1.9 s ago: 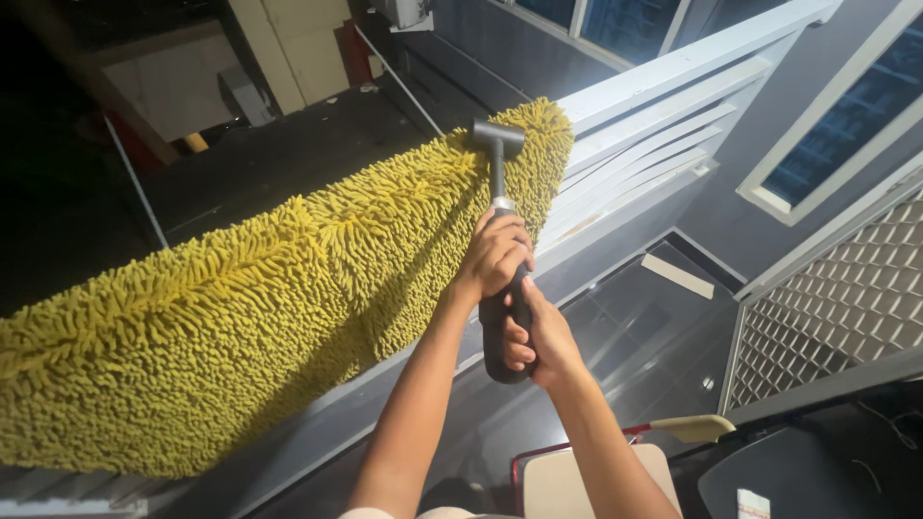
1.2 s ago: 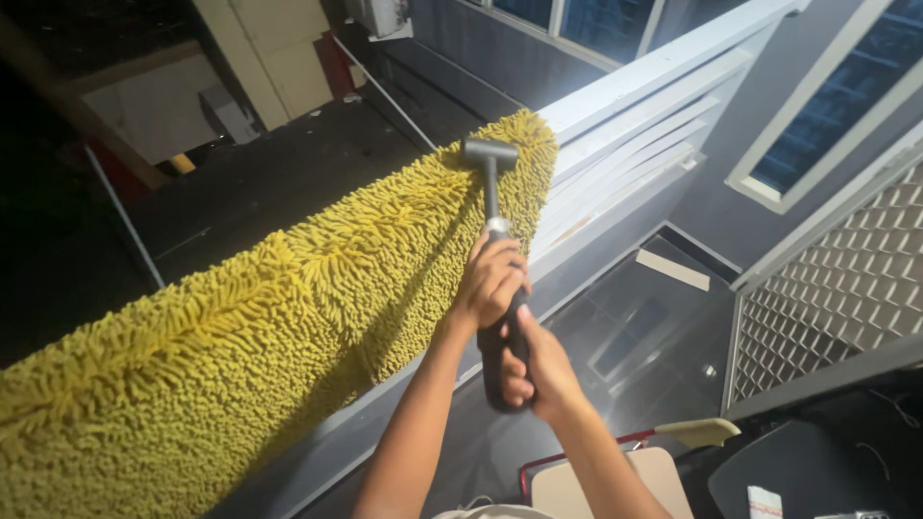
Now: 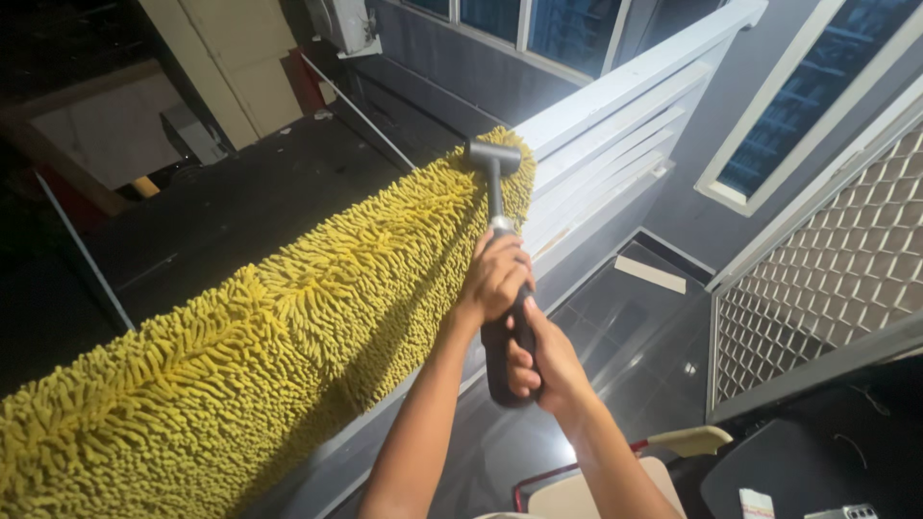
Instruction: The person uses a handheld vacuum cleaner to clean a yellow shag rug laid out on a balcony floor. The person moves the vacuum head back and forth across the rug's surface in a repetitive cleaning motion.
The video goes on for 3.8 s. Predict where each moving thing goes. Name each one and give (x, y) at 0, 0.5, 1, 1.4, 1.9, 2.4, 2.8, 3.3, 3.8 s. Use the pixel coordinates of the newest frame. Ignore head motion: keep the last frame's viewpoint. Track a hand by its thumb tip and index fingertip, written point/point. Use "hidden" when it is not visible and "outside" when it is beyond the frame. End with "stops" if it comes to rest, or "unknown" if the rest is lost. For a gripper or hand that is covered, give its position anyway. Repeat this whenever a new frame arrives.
black handheld vacuum cleaner: (503, 270) (511, 247) (508, 261) (509, 269) (509, 248) (496, 279) (495, 298) (502, 277) (504, 259)
left hand: (522, 271)/(528, 288) (529, 246)/(532, 261) (525, 262)/(531, 279) (523, 271)/(530, 288) (528, 246)/(532, 261) (515, 280)/(518, 295) (514, 298)/(519, 314) (520, 271)/(523, 286) (522, 252)/(525, 267)
right hand: (533, 300)/(511, 325) (536, 269)/(515, 294) (533, 289)/(511, 312) (533, 299)/(512, 322) (539, 274)/(519, 294) (527, 308)/(509, 332) (527, 327)/(509, 352) (530, 301)/(511, 327) (530, 278)/(511, 302)

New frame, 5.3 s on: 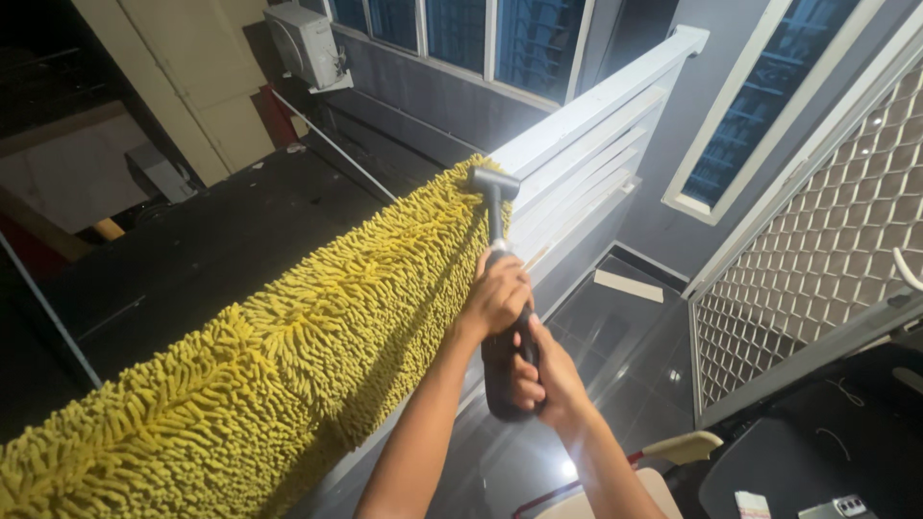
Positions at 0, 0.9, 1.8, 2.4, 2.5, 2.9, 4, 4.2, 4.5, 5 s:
black handheld vacuum cleaner: (502, 288) (514, 279) (514, 318) (512, 326) (500, 308) (497, 335) (493, 336) (493, 342) (492, 329) (491, 342)
left hand: (523, 291)/(523, 307) (533, 282)/(533, 298) (534, 325)/(534, 339) (530, 332)/(532, 344) (523, 318)/(525, 330) (515, 344)/(520, 356) (510, 342)/(517, 351) (509, 345)/(515, 357) (509, 328)/(514, 341) (509, 339)/(512, 353)
right hand: (538, 318)/(518, 341) (547, 311)/(526, 334) (550, 354)/(534, 381) (540, 356)/(532, 390) (535, 341)/(530, 378) (526, 369)/(522, 409) (522, 368)/(517, 408) (522, 373)/(518, 414) (522, 356)/(518, 394) (525, 366)/(518, 404)

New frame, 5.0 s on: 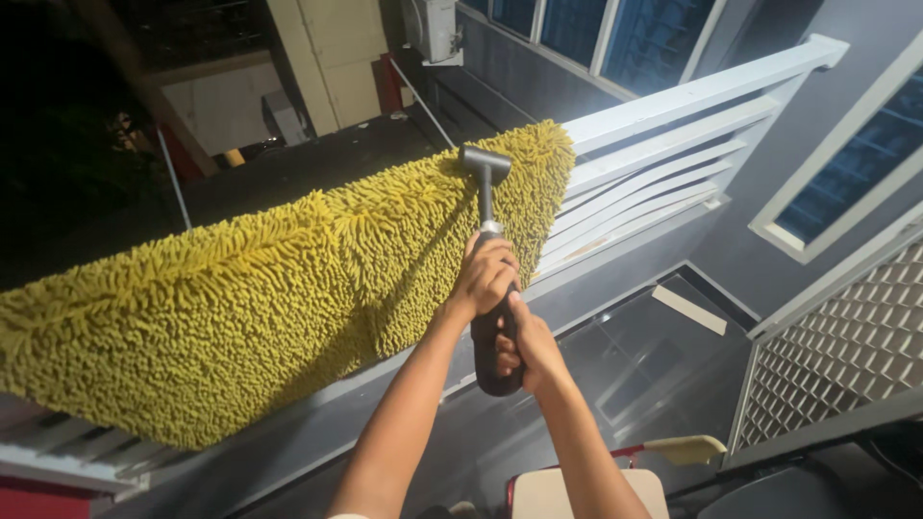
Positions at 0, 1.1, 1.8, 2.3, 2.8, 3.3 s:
black handheld vacuum cleaner: (493, 268) (465, 253) (444, 278) (434, 273) (420, 271) (395, 289)
left hand: (511, 271)/(513, 288) (474, 256)/(488, 271) (455, 279)/(471, 297) (444, 276)/(460, 293) (432, 270)/(446, 289) (405, 290)/(422, 308)
right hand: (516, 294)/(502, 325) (476, 283)/(461, 307) (457, 312)/(439, 333) (443, 305)/(427, 327) (429, 297)/(412, 320) (405, 322)/(389, 345)

